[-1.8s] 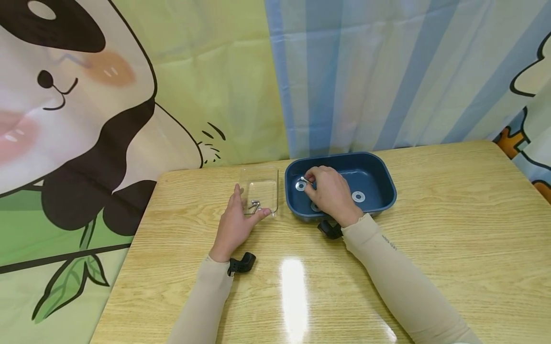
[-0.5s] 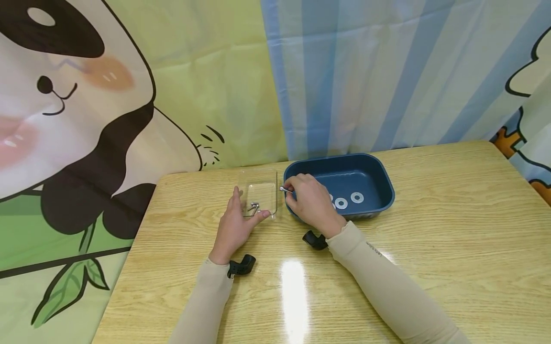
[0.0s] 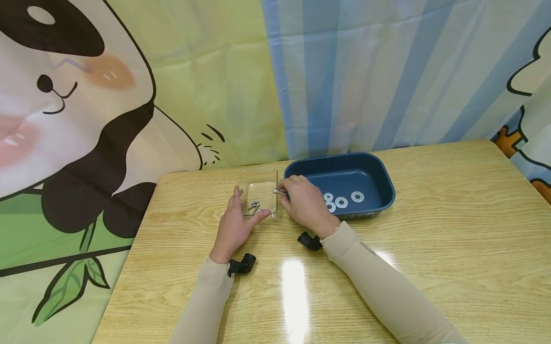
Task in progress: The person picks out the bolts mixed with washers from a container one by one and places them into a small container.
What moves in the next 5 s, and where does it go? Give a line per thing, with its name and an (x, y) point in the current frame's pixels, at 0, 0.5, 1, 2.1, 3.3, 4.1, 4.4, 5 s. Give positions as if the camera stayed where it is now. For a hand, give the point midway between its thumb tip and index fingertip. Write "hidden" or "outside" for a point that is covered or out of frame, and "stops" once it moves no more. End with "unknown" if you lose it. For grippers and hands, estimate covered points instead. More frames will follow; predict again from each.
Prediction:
silver bolt: (280, 192) (271, 196) (265, 200) (267, 207) hidden hidden hidden hidden
right hand: (278, 193) (271, 197) (264, 201) (266, 205) (273, 196) (286, 190) (291, 189) (300, 186)

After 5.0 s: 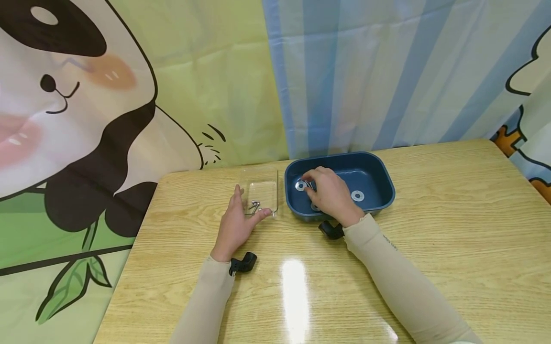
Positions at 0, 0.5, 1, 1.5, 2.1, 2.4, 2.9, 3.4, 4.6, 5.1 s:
silver bolt: (310, 185) (310, 185) (310, 185) (310, 185) (311, 186) (311, 186) (312, 188) (312, 188) (307, 182) (298, 185)
right hand: (301, 186) (304, 186) (306, 188) (307, 189) (309, 191) (309, 190) (312, 191) (311, 190) (303, 183) (294, 186)

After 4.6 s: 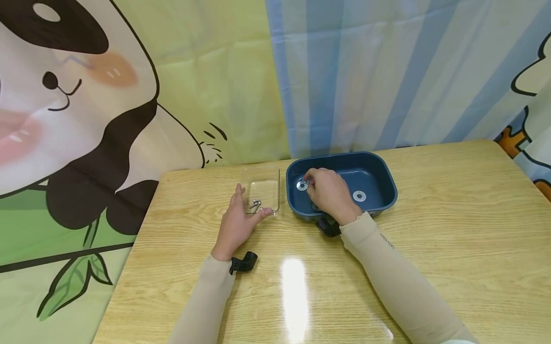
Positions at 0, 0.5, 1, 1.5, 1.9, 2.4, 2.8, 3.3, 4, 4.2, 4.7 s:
silver bolt: (308, 182) (300, 184) (291, 188) (283, 190) (276, 193) (272, 197) (269, 201) (270, 202) (265, 206) stops
right hand: (304, 183) (296, 186) (287, 189) (279, 191) (273, 194) (268, 198) (266, 201) (267, 202) (267, 202) (268, 200) (274, 194)

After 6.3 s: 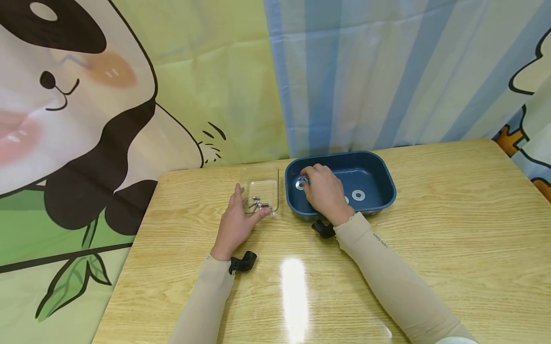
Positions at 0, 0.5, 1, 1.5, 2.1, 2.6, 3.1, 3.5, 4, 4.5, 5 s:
thin silver bolt: (308, 182) (308, 182) (308, 182) (307, 183) (306, 185) (307, 189) (306, 191) (306, 190) (305, 187) (302, 182) (294, 184)
right hand: (300, 180) (302, 181) (302, 185) (302, 187) (303, 189) (307, 191) (308, 194) (308, 190) (308, 185) (304, 183) (295, 186)

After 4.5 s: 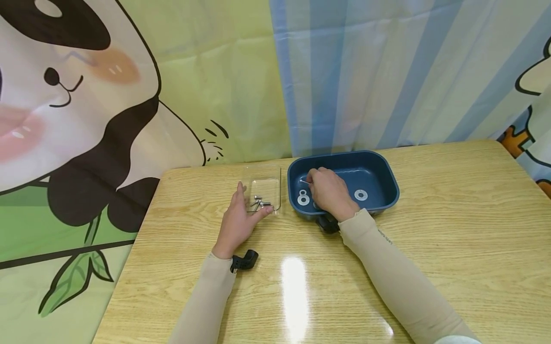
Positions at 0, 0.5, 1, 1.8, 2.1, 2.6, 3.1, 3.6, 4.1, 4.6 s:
thin silver bolt: (305, 182) (296, 183) (291, 180) (285, 185) (275, 187) (267, 190) (267, 194) (269, 198) (268, 202) (268, 202)
right hand: (306, 183) (297, 185) (292, 183) (283, 187) (276, 190) (269, 192) (268, 193) (269, 195) (269, 193) (281, 186)

